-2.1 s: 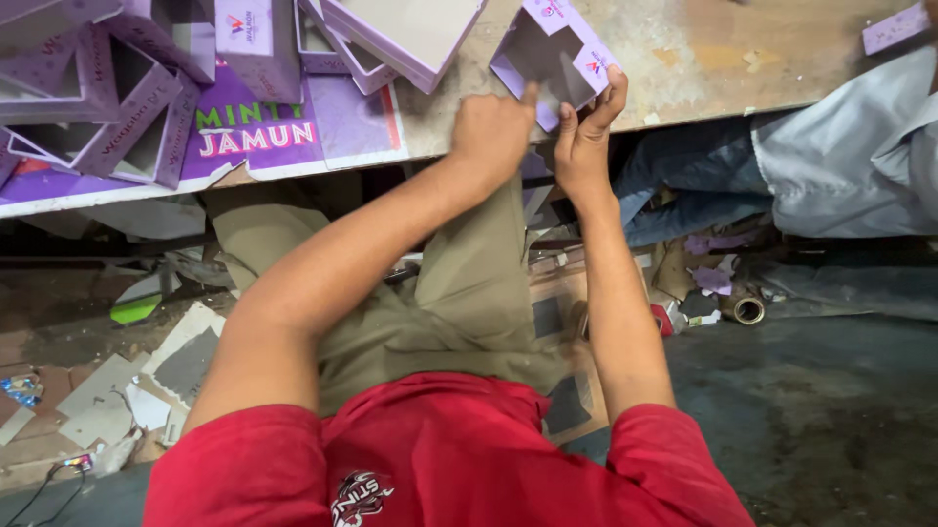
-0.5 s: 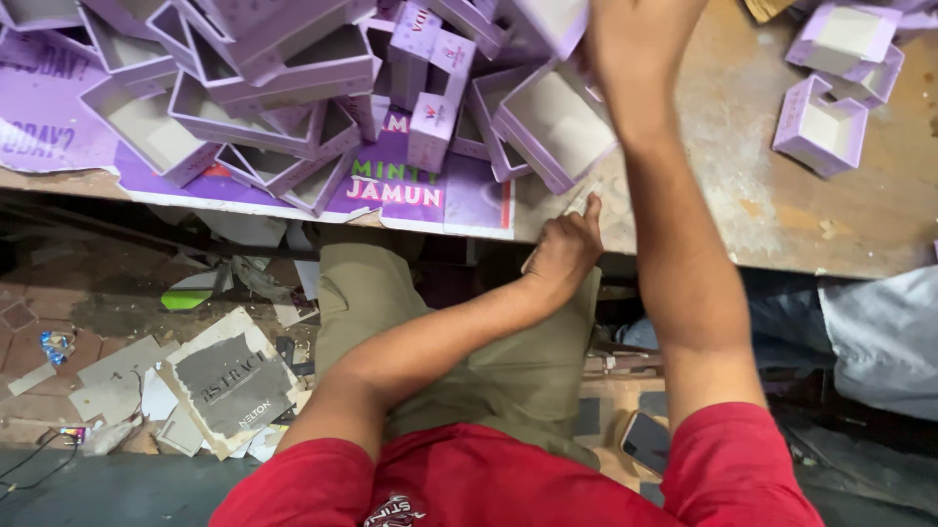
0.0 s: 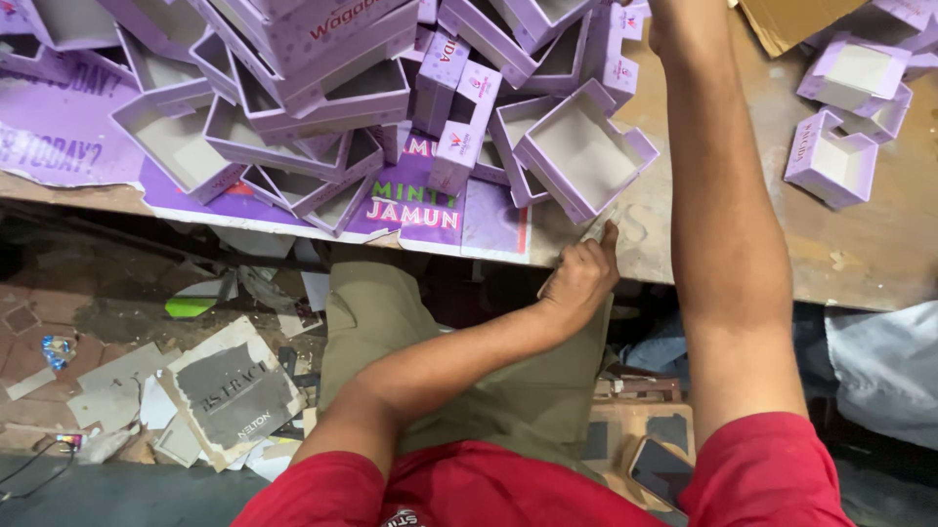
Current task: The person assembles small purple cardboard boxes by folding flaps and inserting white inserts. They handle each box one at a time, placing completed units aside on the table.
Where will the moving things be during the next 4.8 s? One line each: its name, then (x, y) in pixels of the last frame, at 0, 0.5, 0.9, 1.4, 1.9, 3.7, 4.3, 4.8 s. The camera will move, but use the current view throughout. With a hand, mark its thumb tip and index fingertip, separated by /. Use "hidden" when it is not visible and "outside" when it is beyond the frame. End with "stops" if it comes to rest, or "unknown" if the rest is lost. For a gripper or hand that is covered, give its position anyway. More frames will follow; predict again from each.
small purple cardboard box: (831, 158) (784, 195) (749, 223) (708, 248) (728, 255) hidden hidden (743, 259)
flat off-white smoothing tool: (592, 234) (599, 233) (601, 233) (605, 241) hidden hidden hidden (651, 251)
left hand: (594, 254)/(605, 219) (594, 254)/(612, 224) (593, 254)/(614, 223) (596, 262)/(612, 229) (603, 277)/(619, 258) (645, 249)/(668, 229) (659, 290)/(672, 280) (635, 260)/(660, 240)

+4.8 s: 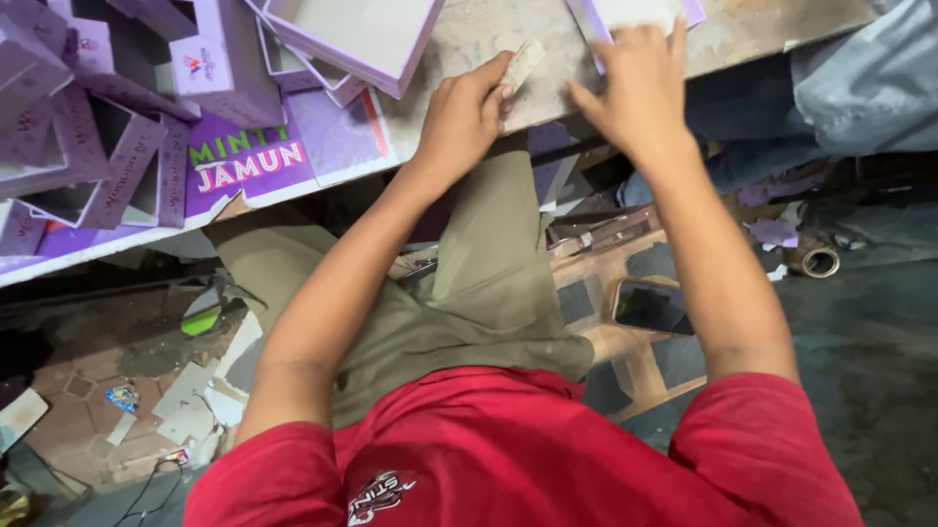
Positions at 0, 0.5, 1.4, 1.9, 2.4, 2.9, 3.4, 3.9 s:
small purple cardboard box: (638, 18) (597, 28) (580, 62) (611, 17) (576, 35) (569, 40) stops
flat off-white smoothing tool: (517, 70) (564, 49) hidden hidden (511, 12) (546, 49) (582, 87) (588, 94)
left hand: (505, 91)/(521, 50) (543, 72)/(563, 23) outside (560, 28)/(570, 1) (497, 43)/outside (517, 96)/(532, 39) (546, 126)/(567, 62) (561, 128)/(574, 76)
right hand: (588, 70)/(612, 36) (607, 67)/(607, 61) (617, 75)/(601, 70) (566, 88)/(584, 65) (556, 105)/(593, 80) (554, 106)/(596, 90) (562, 109)/(603, 67) (564, 103)/(601, 77)

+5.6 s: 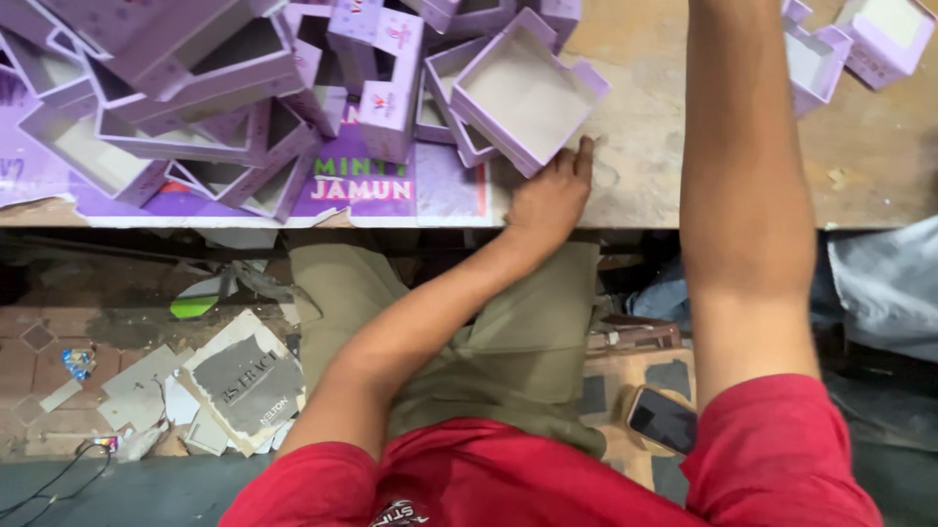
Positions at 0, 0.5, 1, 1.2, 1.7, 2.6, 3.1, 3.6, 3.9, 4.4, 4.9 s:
small purple cardboard box: (809, 62) (809, 62) (833, 79) (798, 97) (674, 147) (748, 151) (747, 153) (729, 158) (733, 172) (714, 169) (755, 187)
flat off-white smoothing tool: hidden hidden hidden hidden (608, 169) hidden hidden hidden hidden hidden (627, 201)
left hand: (570, 175)/(582, 138) (571, 173)/(581, 138) (582, 180)/(591, 143) (581, 184)/(592, 146) (578, 193)/(587, 160) (620, 176)/(633, 152) (644, 233)/(641, 227) (631, 204)/(652, 189) (617, 173)/(625, 158) (642, 223)/(640, 222) (609, 207)/(627, 183)

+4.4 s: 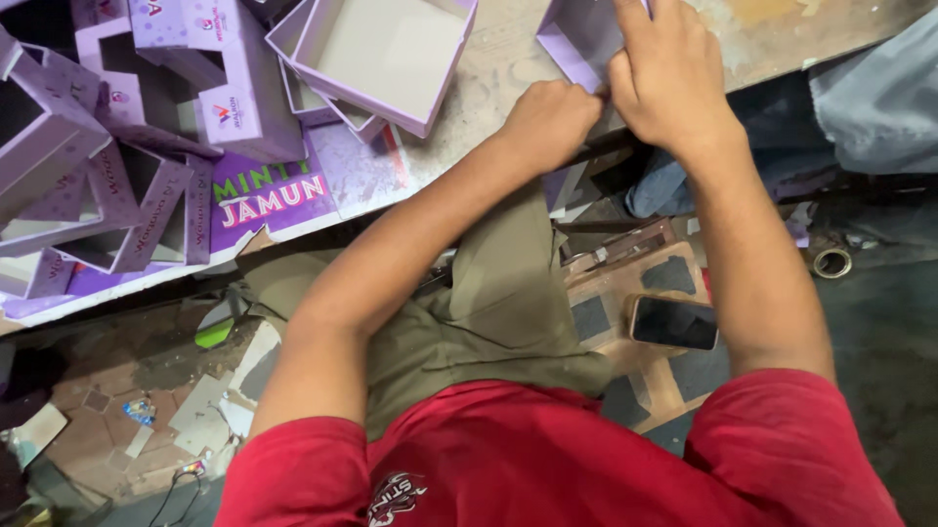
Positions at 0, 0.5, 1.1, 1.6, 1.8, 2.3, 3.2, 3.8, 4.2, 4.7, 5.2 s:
small purple cardboard box: (586, 37) (659, 32) (603, 55) (606, 58) (606, 57) (615, 53) (606, 68) (613, 106) (613, 100) (609, 52) (308, 14)
flat off-white smoothing tool: hidden (537, 102) (615, 107) (626, 109) (608, 94) (604, 93) (596, 93) (566, 104) (547, 110) (525, 118) hidden
left hand: (582, 112)/(579, 111) (520, 117)/(530, 81) (597, 125)/(607, 85) (597, 138)/(614, 87) (577, 126)/(596, 69) (526, 58)/outside (581, 123)/(587, 71) (604, 42)/(601, 20) (603, 25)/(595, 3) (523, 144)/(514, 102) (485, 138)/(480, 125)
right hand: (623, 58)/(624, 0) (644, 75)/(682, 20) (596, 131)/(619, 117) (596, 118)/(634, 93) (592, 122)/(636, 98) (587, 122)/(634, 96) (616, 118)/(608, 119) (653, 111)/(618, 87) (644, 117)/(611, 91) (635, 91)/(612, 84) (353, 83)/(350, 51)

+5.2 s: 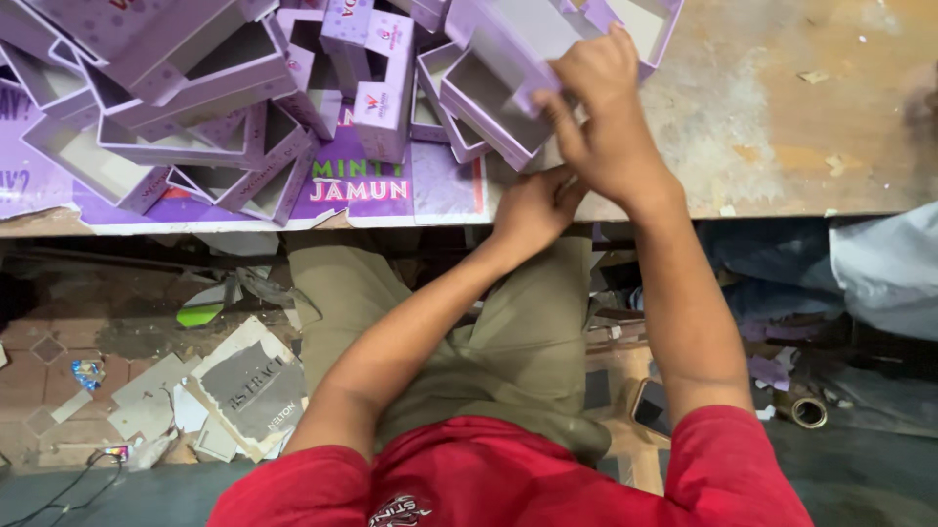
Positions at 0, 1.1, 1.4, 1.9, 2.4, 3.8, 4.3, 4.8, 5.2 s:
small purple cardboard box: (639, 23) (648, 110) (651, 105) (714, 146) (712, 147) (709, 137) (699, 151) (703, 163) (689, 164)
flat off-white smoothing tool: hidden (598, 164) (600, 173) (667, 169) (677, 168) hidden (637, 142) hidden hidden
left hand: (582, 188)/(575, 178) (597, 176)/(589, 167) (592, 190)/(583, 186) (634, 191)/(644, 171) (647, 189)/(652, 179) (651, 200)/(673, 179) (611, 153)/(618, 144) (626, 150)/(664, 116) (641, 206)/(672, 173)
right hand: (534, 101)/(543, 78) (671, 111)/(683, 96) (696, 91)/(703, 69) (716, 187)/(758, 149) (714, 188)/(756, 153) (703, 190)/(747, 149) (718, 189)/(762, 154) (654, 208)/(765, 171) (653, 201)/(750, 176)

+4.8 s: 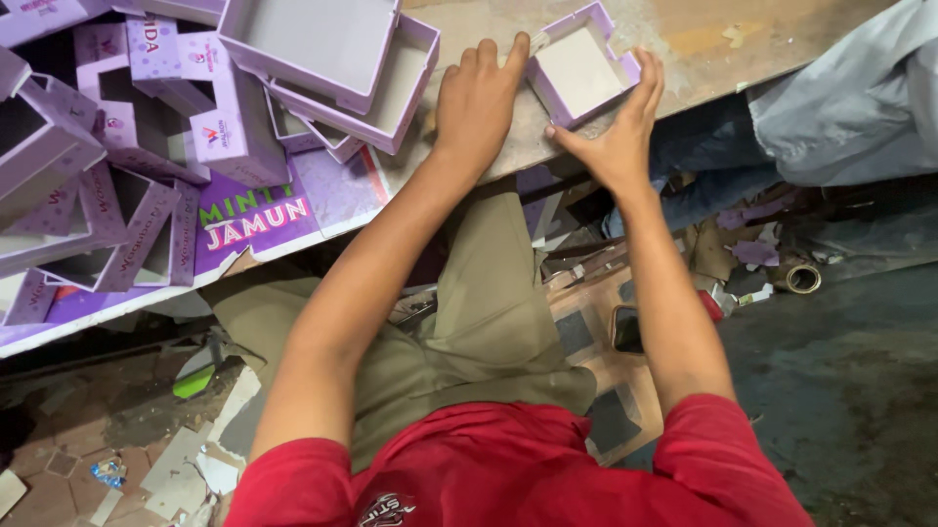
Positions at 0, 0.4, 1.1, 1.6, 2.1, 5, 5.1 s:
small purple cardboard box: (580, 67) (568, 72) (575, 65) (583, 37) (337, 6) (374, 14) (374, 14)
left hand: (497, 83)/(517, 33) (534, 136)/(550, 90) (517, 75)/(531, 36) (468, 79)/(484, 27) (475, 56)/(458, 30) (477, 107)/(474, 94) (475, 95)/(469, 78)
right hand: (552, 132)/(643, 52) (551, 123)/(633, 63) (549, 127)/(618, 70) (553, 105)/(602, 77) (305, 59)/outside unknown

